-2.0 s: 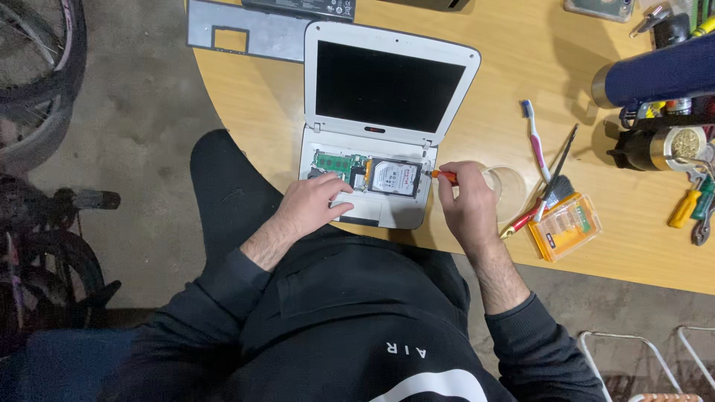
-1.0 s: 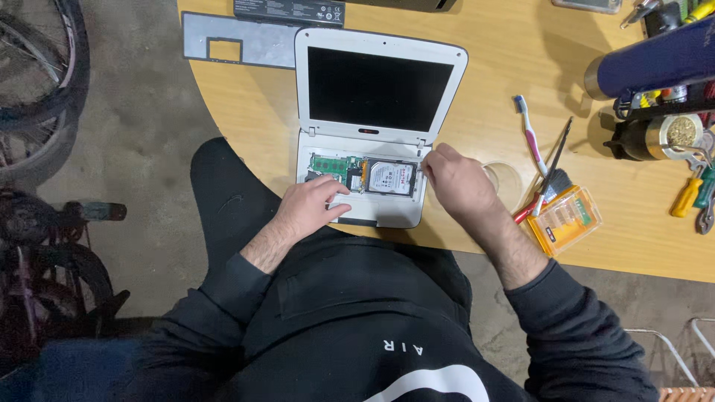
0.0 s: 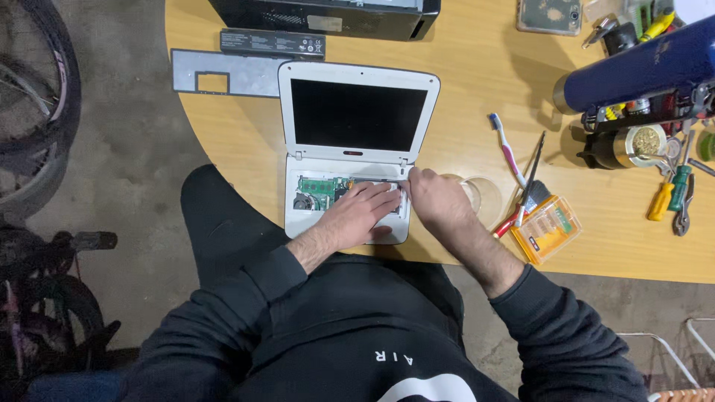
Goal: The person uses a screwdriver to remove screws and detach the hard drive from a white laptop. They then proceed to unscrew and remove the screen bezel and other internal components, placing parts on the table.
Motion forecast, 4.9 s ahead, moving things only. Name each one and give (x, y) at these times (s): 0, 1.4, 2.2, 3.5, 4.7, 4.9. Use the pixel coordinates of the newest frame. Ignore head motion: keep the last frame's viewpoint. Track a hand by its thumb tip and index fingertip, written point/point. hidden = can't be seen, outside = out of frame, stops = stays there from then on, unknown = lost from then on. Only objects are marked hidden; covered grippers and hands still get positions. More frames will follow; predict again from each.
red and orange screwdriver: (407, 184) (414, 187) (419, 205) (418, 235) (429, 220) (423, 216)
left hand: (392, 231)/(397, 205) (379, 229)/(397, 202) (388, 228)/(400, 201) (402, 212)/(403, 209) (396, 228)/(398, 212) (394, 227)/(397, 211)
right hand: (406, 186)/(418, 188) (409, 194)/(412, 179) (416, 207)/(417, 204) (411, 233)/(409, 226) (426, 221)/(428, 210) (421, 219)/(420, 213)

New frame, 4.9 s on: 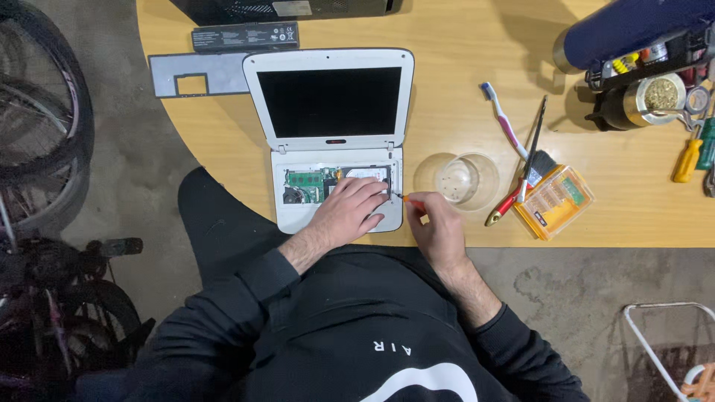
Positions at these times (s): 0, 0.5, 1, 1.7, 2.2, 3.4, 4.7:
red and orange screwdriver: (411, 201) (407, 200) (402, 195) (398, 192) (397, 191) (390, 191) (417, 208)
right hand: (410, 204)/(407, 199) (408, 204)/(402, 200) (398, 195)/(401, 185) (392, 189)/(408, 186) (406, 191)/(409, 195) (389, 191)/(390, 189) (409, 212)/(407, 203)

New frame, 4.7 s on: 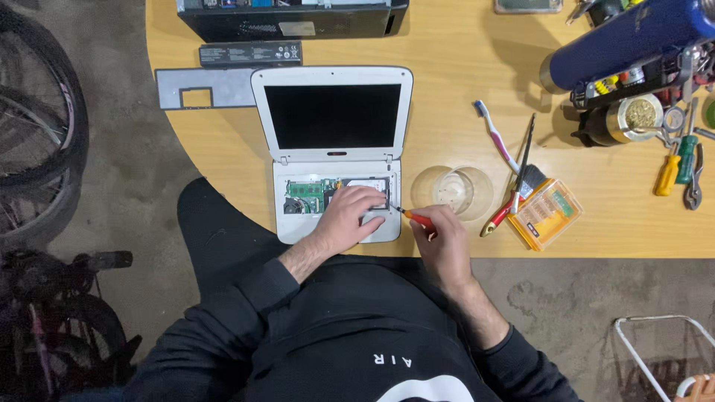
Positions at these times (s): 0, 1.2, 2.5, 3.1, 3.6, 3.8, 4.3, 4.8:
red and orange screwdriver: (417, 218) (416, 248) (388, 207) (367, 175) (365, 174) (363, 178) stops
left hand: (381, 220)/(385, 206) (407, 212)/(409, 213) (328, 213)/(327, 203) (337, 210)/(336, 187) stops
right hand: (408, 222)/(407, 213) (412, 247)/(417, 248) (377, 210)/(381, 188) (349, 178)/(361, 167) (346, 178)/(358, 171) (346, 179)/(356, 172) stops

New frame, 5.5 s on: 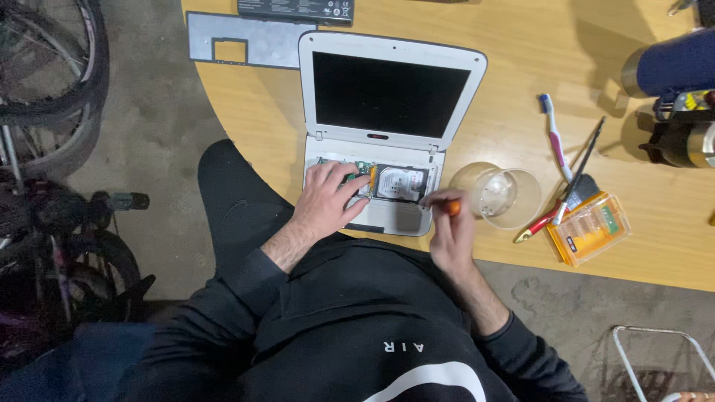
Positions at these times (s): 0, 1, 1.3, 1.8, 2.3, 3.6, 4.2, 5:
laptop hard drive: (400, 183) (400, 189) (409, 197) (397, 204) (399, 204) (398, 203) (399, 204) (370, 196)
left hand: (365, 197)/(369, 178) (365, 201)/(364, 188) (366, 195)/(364, 181) (366, 194)/(368, 186) (363, 194)/(366, 186) (358, 190)/(367, 187) (365, 195)/(369, 187) (347, 213)/(344, 187)
right hand: (439, 199)/(440, 197) (409, 194)/(433, 181) (430, 197)/(446, 185) (414, 207)/(425, 194) (414, 207)/(426, 195) (414, 205)/(424, 192) (417, 205)/(428, 192) (408, 203)/(414, 188)

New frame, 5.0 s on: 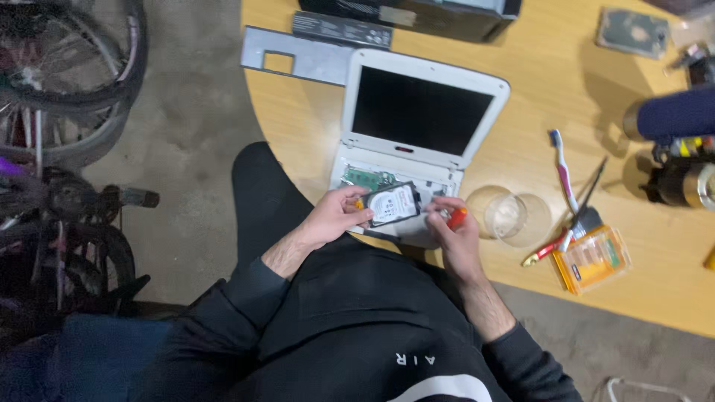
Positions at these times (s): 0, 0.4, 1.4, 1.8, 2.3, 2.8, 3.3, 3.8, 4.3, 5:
red and orange screwdriver: (456, 219) (444, 211) (439, 210) (442, 210) (448, 216) (453, 208) (436, 192) (423, 188) (423, 189) (470, 220)
laptop hard drive: (392, 204) (311, 151) (288, 104) stops
left hand: (371, 216)/(368, 194) (304, 171)/(298, 156) (301, 132)/(269, 120) (308, 141)/(279, 119) (351, 193)/(348, 162) (384, 208)/(386, 177) (384, 208)/(386, 182) unknown
right hand: (430, 212)/(436, 199) (422, 206)/(425, 198) (419, 205)/(420, 200) (422, 207)/(421, 202) (454, 199)/(431, 211) (437, 197)/(434, 203) (416, 188)/(426, 185) (402, 184)/(413, 181) (403, 183)/(414, 182) (451, 211)/(454, 218)

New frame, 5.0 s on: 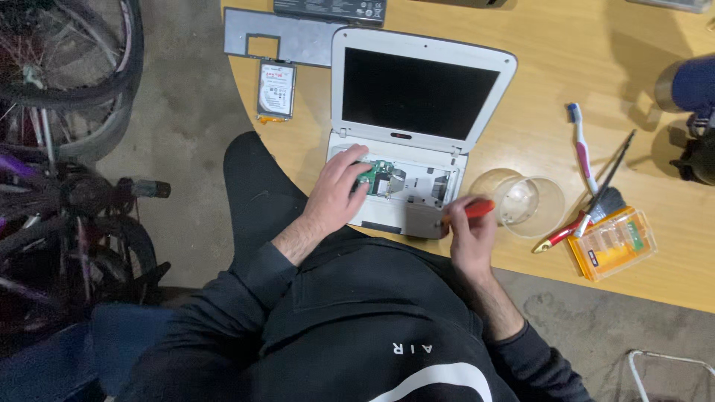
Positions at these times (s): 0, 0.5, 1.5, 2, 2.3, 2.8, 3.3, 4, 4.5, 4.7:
red and orange screwdriver: (473, 211) (473, 243) (483, 206) (480, 177) (472, 180) (466, 172) (469, 169) (460, 170) stops
left hand: (370, 186)/(373, 166) (305, 179)/(310, 167) (384, 212)/(385, 189) (424, 217)/(437, 175) stops
right hand: (452, 202)/(455, 209) (458, 234)/(459, 236) (471, 205)/(483, 199) (472, 177)/(477, 169) (466, 181)/(465, 174) (462, 173)/(470, 176) (466, 165)/(487, 174) (462, 173)/(472, 169) (460, 170)/(475, 176) (457, 170)/(476, 160)

